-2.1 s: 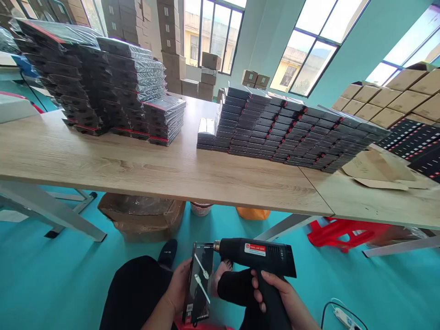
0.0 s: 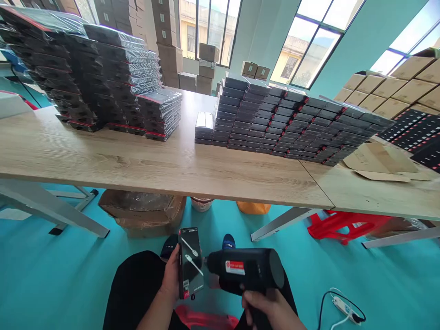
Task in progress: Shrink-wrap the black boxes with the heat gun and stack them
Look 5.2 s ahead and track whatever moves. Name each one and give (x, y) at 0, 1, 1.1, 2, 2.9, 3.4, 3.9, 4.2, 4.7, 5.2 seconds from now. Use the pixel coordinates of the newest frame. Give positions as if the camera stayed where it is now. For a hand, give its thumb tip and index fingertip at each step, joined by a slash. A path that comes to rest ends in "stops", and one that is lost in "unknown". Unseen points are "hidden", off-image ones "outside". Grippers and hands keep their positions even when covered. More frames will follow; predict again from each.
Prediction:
black heat gun: (246, 271) (238, 276) (234, 278) (237, 260) (261, 276) (249, 278) (244, 252) (236, 238) (243, 273) (260, 254)
black cable box in shrink film: (190, 263) (187, 259) (182, 260) (182, 257) (185, 258) (189, 261) (195, 273) (196, 274) (183, 269) (188, 272)
left hand: (183, 245)/(194, 244) (177, 246)/(181, 246) (177, 246)/(181, 246) (175, 248)/(181, 247) (181, 259)/(180, 253) (186, 262)/(184, 261) (194, 264)/(190, 261) (194, 263)/(192, 261) (178, 244)/(189, 245) (188, 250)/(200, 250)
right hand: (244, 290)/(240, 290) (241, 301)/(239, 300) (238, 300)/(236, 301) (235, 284)/(233, 285) (266, 298)/(256, 299) (251, 299)/(243, 297) (242, 270)/(237, 275) (235, 259)/(236, 270) (249, 296)/(246, 302) (260, 263)/(253, 268)

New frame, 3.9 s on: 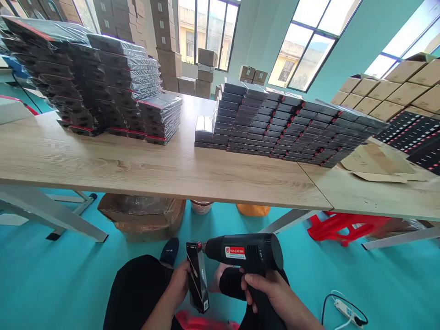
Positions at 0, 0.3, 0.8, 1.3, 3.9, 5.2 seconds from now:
black heat gun: (246, 255) (238, 241) (246, 277) (262, 257) (252, 267) (258, 283)
black cable box in shrink film: (197, 277) (198, 278) (185, 272) (190, 275) (186, 260) hidden
left hand: (196, 267)/(192, 264) (196, 266)/(194, 265) (180, 247)/(191, 248) (191, 253)/(202, 253) (175, 254)/(179, 247) unknown
right hand: (245, 273)/(240, 278) (238, 261)/(238, 273) (252, 300)/(249, 306) (263, 266)/(256, 272) (247, 281)/(243, 285) (254, 310)/(251, 315)

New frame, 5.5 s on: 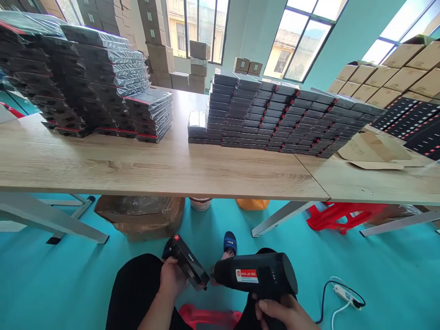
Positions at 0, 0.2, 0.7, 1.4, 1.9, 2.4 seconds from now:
black heat gun: (257, 277) (253, 268) (244, 259) (250, 251) (236, 254) (245, 254)
black cable box in shrink film: hidden (193, 271) (198, 258) (198, 253) (195, 257) (193, 254)
right hand: (255, 296)/(250, 300) (257, 287)/(249, 290) (237, 283)/(235, 278) (248, 268)/(246, 271) (232, 279)/(231, 277) (243, 270)/(241, 271)

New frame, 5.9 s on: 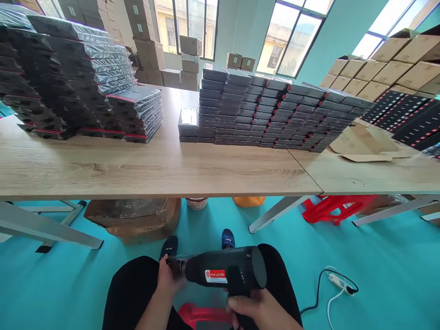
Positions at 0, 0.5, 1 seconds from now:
black heat gun: (227, 271) (250, 255) (226, 284)
right hand: (231, 296)/(230, 307) (253, 271)/(247, 274) (245, 314)/(245, 319)

